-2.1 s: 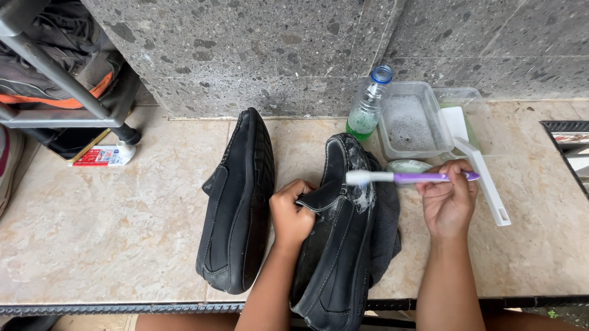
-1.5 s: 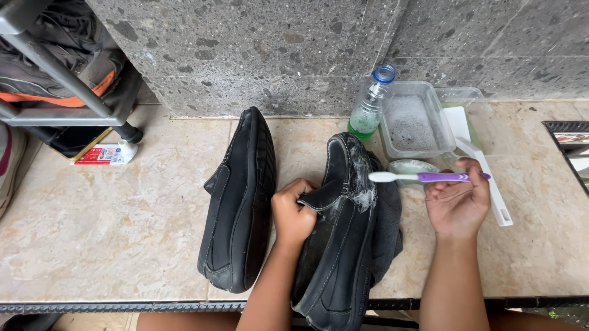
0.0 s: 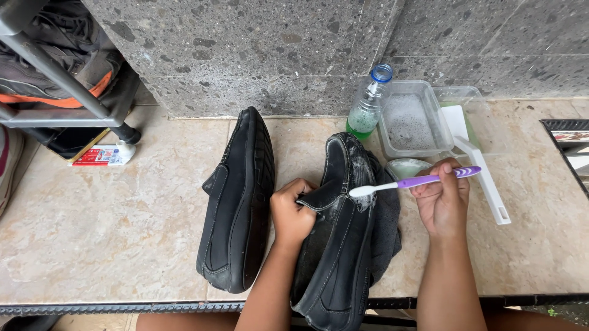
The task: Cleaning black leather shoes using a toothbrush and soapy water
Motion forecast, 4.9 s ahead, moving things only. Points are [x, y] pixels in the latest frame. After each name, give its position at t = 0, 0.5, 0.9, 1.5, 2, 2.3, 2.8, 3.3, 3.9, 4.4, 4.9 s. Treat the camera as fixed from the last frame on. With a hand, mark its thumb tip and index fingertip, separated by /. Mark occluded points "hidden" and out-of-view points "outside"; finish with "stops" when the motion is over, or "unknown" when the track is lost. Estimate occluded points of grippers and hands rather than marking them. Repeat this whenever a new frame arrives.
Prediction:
purple and white toothbrush: [415, 182] [414, 182] [412, 174] [412, 167] [405, 182] [399, 182] [419, 168] [410, 183] [418, 185] [419, 176] [413, 163]
right hand: [450, 164]/[443, 171] [446, 166]/[437, 172] [445, 164]/[438, 170] [443, 161]/[432, 167] [435, 165]/[430, 170] [428, 161]/[419, 171] [452, 154]/[441, 162] [441, 161]/[433, 171] [449, 163]/[442, 172] [450, 161]/[444, 168] [443, 160]/[436, 166]

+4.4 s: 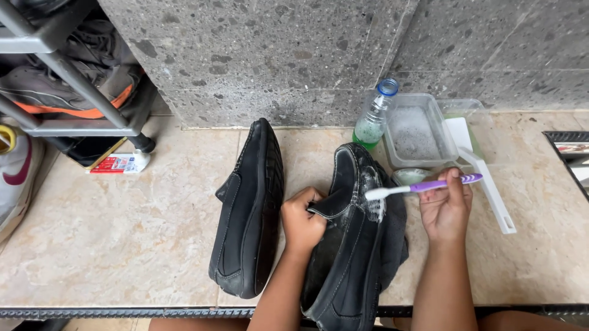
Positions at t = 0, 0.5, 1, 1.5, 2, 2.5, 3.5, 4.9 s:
purple and white toothbrush: [424, 187] [419, 174] [422, 180] [423, 181] [424, 173] [429, 173] [444, 195] [438, 190]
black leather loafer: [349, 242] [349, 240] [351, 243] [354, 251] stops
left hand: [325, 203]/[323, 209] [327, 204]/[323, 210] [326, 207]/[327, 212] [332, 213]/[331, 222] [330, 214]/[332, 222] [335, 213]/[334, 221] [328, 221]/[333, 218] [337, 210]/[327, 217]
right hand: [454, 172]/[449, 179] [448, 171]/[441, 177] [451, 171]/[447, 175] [453, 171]/[446, 176] [453, 168]/[441, 174] [457, 168]/[444, 174] [475, 188]/[468, 198] [472, 176]/[456, 188]

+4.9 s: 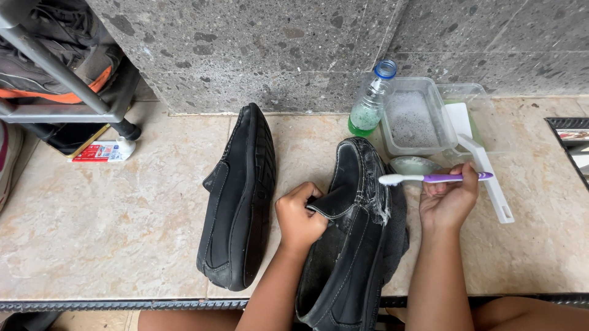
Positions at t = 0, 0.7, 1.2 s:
purple and white toothbrush: [435, 178] [426, 168] [427, 167]

